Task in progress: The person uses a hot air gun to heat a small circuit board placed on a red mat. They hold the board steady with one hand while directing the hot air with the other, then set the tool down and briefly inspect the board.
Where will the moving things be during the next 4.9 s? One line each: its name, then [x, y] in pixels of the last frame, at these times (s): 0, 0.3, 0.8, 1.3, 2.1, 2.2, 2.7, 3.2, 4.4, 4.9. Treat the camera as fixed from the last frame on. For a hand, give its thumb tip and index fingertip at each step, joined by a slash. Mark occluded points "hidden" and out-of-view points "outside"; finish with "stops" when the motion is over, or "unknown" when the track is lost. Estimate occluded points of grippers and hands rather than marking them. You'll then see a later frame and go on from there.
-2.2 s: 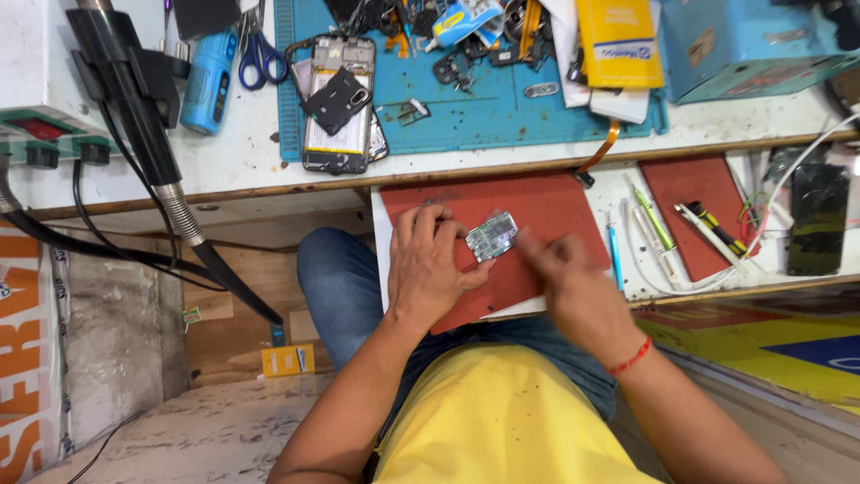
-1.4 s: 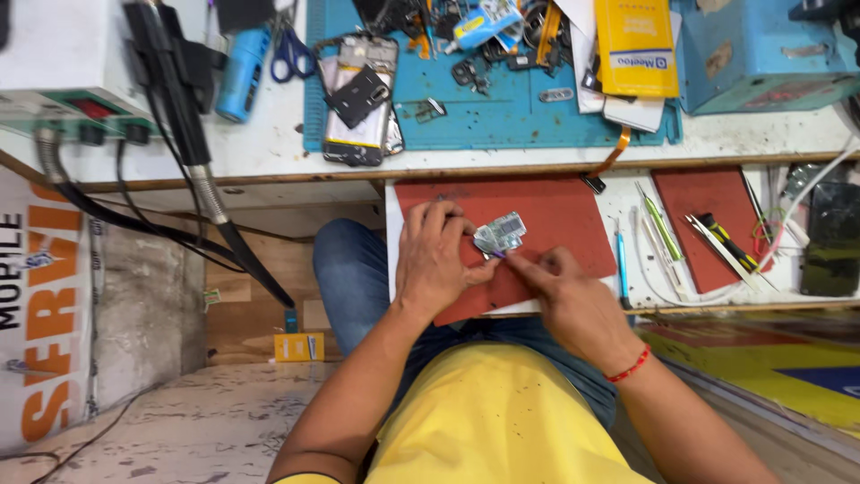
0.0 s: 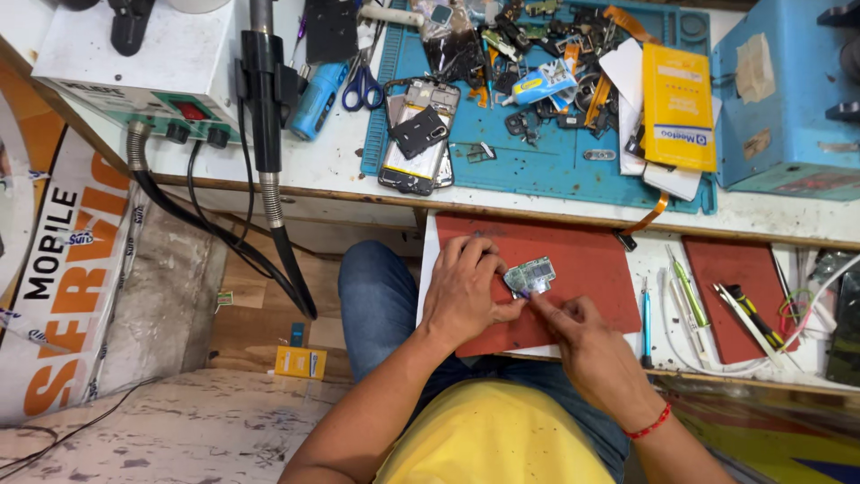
purple and teal toothbrush: [532, 298] [550, 290] [558, 284] [556, 276] [539, 292] [545, 287] [552, 277] [550, 288] [539, 309] [534, 293]
right hand: [561, 330]/[534, 292] [574, 327]/[550, 284] [582, 320]/[559, 278] [580, 310]/[563, 272] [567, 329]/[539, 291] [575, 323]/[547, 282] [579, 318]/[557, 276] [580, 328]/[553, 283] [583, 354]/[545, 306] [569, 332]/[541, 294]

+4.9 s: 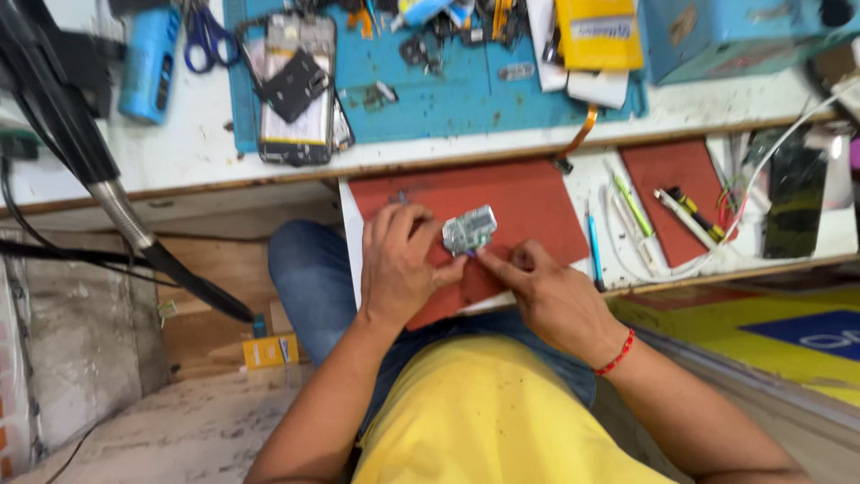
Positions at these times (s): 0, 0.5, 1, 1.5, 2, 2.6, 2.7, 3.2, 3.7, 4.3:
purple and teal toothbrush: [477, 255] [475, 256] [477, 257] [484, 252] [487, 249] [478, 248] [484, 243] [493, 225] [485, 234] [482, 253]
right hand: [520, 288]/[484, 255] [511, 288]/[477, 253] [513, 286]/[482, 252] [520, 285]/[486, 251] [520, 281]/[488, 241] [517, 280]/[480, 244] [517, 271]/[484, 236] [524, 261]/[496, 224] [518, 272]/[488, 234] [522, 277]/[482, 246]

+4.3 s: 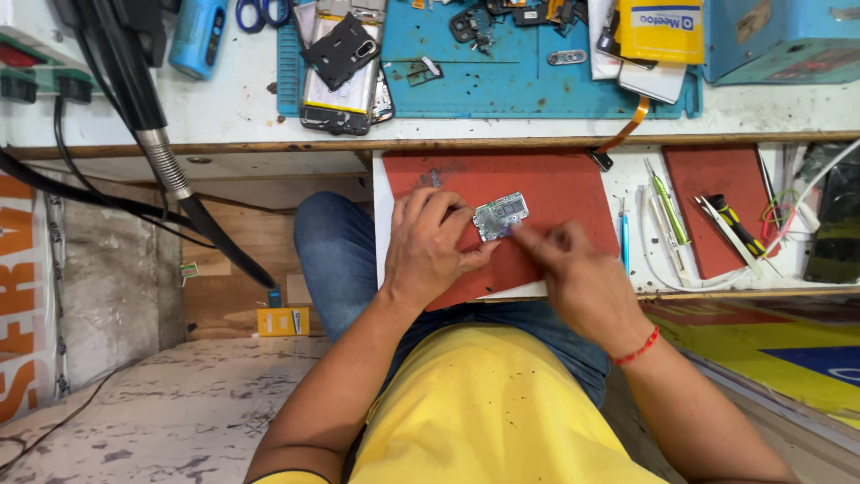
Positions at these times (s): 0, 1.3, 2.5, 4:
small green circuit board: [500, 215] [499, 216] [483, 223] [492, 223]
purple and teal toothbrush: [515, 233] [518, 234] [569, 221] [590, 237]
black hot air gun with hose: [130, 56] [130, 56] [27, 32] [392, 255]
left hand: [487, 247]/[470, 212] [489, 249]/[471, 211] [107, 72]/[33, 36] [427, 232]/[429, 215]
right hand: [554, 262]/[515, 225] [555, 268]/[520, 224] [564, 231]/[581, 202] [526, 228]/[516, 195]

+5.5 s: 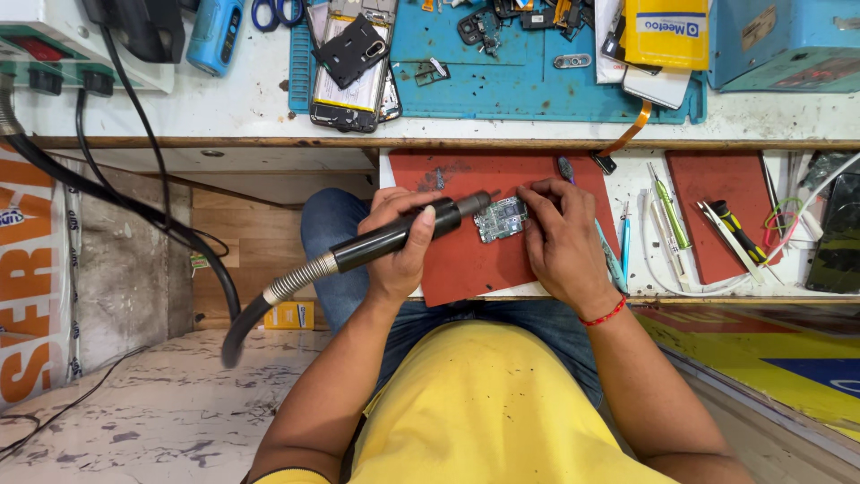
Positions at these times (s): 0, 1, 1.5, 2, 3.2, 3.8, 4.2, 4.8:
black hot air gun with hose: [400, 233] [408, 234] [412, 239] [412, 244] [407, 243] [412, 247] [419, 245] [410, 241]
left hand: [438, 220]/[440, 208] [451, 225]/[450, 207] [452, 223]/[452, 206] [446, 224]/[446, 207] [447, 226]/[445, 210] [451, 230]/[450, 211] [461, 235]/[458, 212] [453, 229]/[452, 210]

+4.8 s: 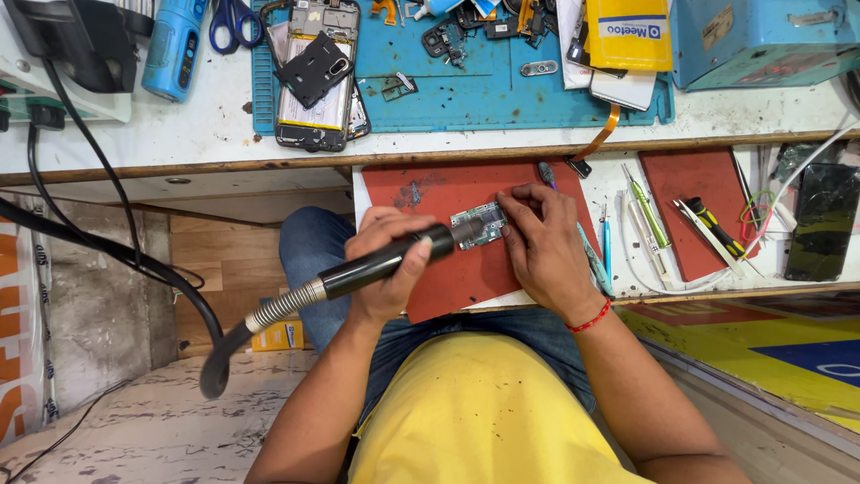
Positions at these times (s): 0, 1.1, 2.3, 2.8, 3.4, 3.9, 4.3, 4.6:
small green circuit board: [478, 225] hidden [482, 224] [472, 222] [470, 219] [462, 203] [461, 208] [463, 218]
black hot air gun with hose: [388, 261] [394, 265] [367, 265] [371, 279] [363, 283] [364, 271] [355, 271] [363, 281]
left hand: [431, 246]/[429, 227] [438, 256]/[436, 237] [406, 246]/[408, 232] [410, 255]/[412, 240] [396, 250]/[395, 233] [401, 250]/[396, 231] [395, 249]/[390, 232] [399, 259]/[399, 245]

